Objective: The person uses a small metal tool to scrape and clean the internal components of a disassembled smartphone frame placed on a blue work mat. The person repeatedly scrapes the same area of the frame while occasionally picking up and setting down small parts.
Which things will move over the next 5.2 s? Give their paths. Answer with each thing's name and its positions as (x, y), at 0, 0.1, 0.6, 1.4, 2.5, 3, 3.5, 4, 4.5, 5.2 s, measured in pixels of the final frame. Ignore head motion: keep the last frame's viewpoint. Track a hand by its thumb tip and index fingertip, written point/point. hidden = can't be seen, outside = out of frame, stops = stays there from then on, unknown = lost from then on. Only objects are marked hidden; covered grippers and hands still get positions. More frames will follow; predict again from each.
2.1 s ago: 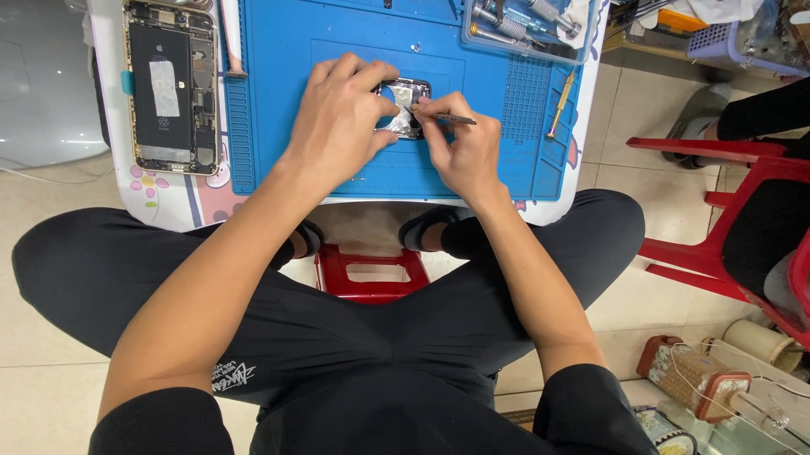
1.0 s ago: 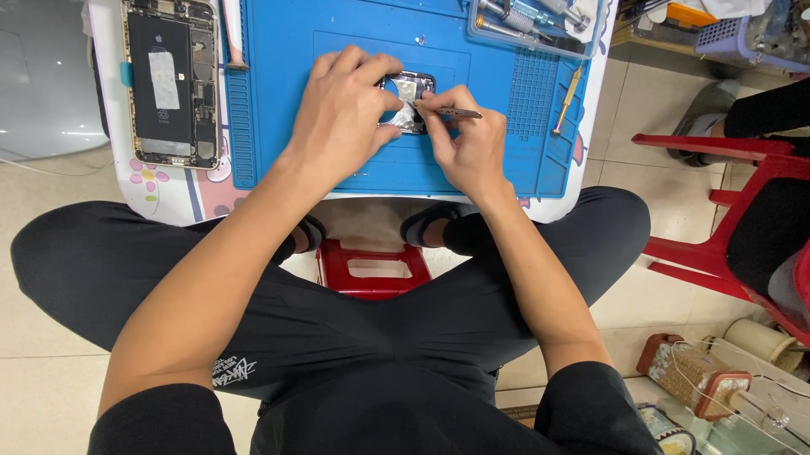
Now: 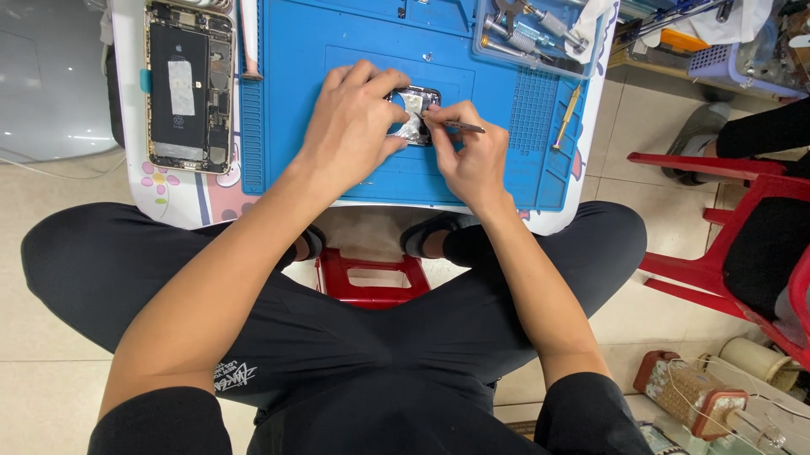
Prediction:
metal tweezers: (454, 124) (456, 123) (474, 126) (458, 128) (502, 114) (516, 117) (484, 133) (467, 127) (460, 130) (457, 128)
left hand: (404, 142)/(403, 121) (404, 141)/(403, 121) (405, 141)/(402, 111) (399, 138)/(404, 113) (416, 90)/(405, 92) outside (394, 87)/(372, 97) (395, 142)/(402, 113) stops
right hand: (432, 118)/(433, 119) (432, 118)/(434, 118) (441, 121)/(444, 121) (433, 118)/(433, 120) (476, 120)/(481, 114) (481, 125)/(490, 120) (454, 127)/(454, 122) (440, 121)/(434, 119) (438, 124)/(430, 124) (438, 124)/(429, 124)

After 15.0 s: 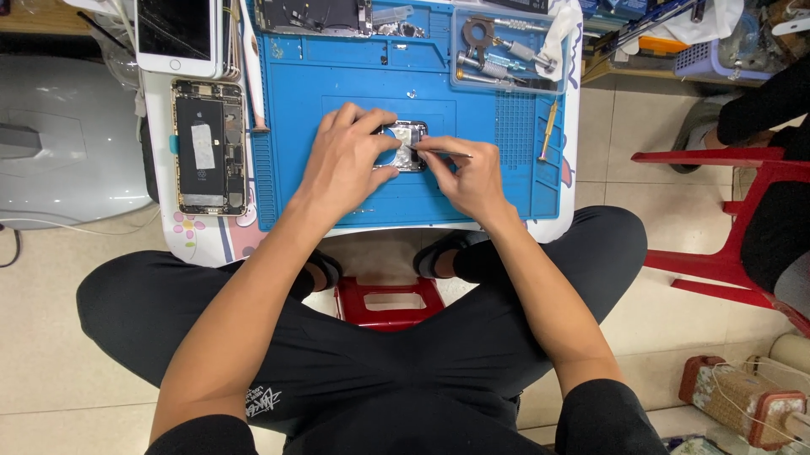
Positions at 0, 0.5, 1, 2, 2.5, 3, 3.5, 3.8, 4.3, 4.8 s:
metal tweezers: (443, 152) (442, 152) (440, 153) (449, 150) (468, 152) (486, 139) (489, 138) (473, 152) (485, 151) (477, 184)
left hand: (390, 172)/(393, 149) (390, 173)/(394, 149) (389, 172)/(395, 149) (390, 172)/(395, 148) (428, 172)/(433, 175) (361, 121)/(364, 124) (389, 139)/(387, 143) (434, 183)/(438, 180) (456, 193)/(468, 187) (429, 167)/(427, 157)
right hand: (425, 148)/(416, 147) (423, 150)/(415, 149) (423, 149)/(414, 148) (427, 147)/(421, 145) (445, 155)/(442, 156) (463, 143)/(460, 142) (450, 146)/(451, 145) (439, 164)/(439, 166) (456, 159)/(461, 174) (449, 172)/(445, 177)

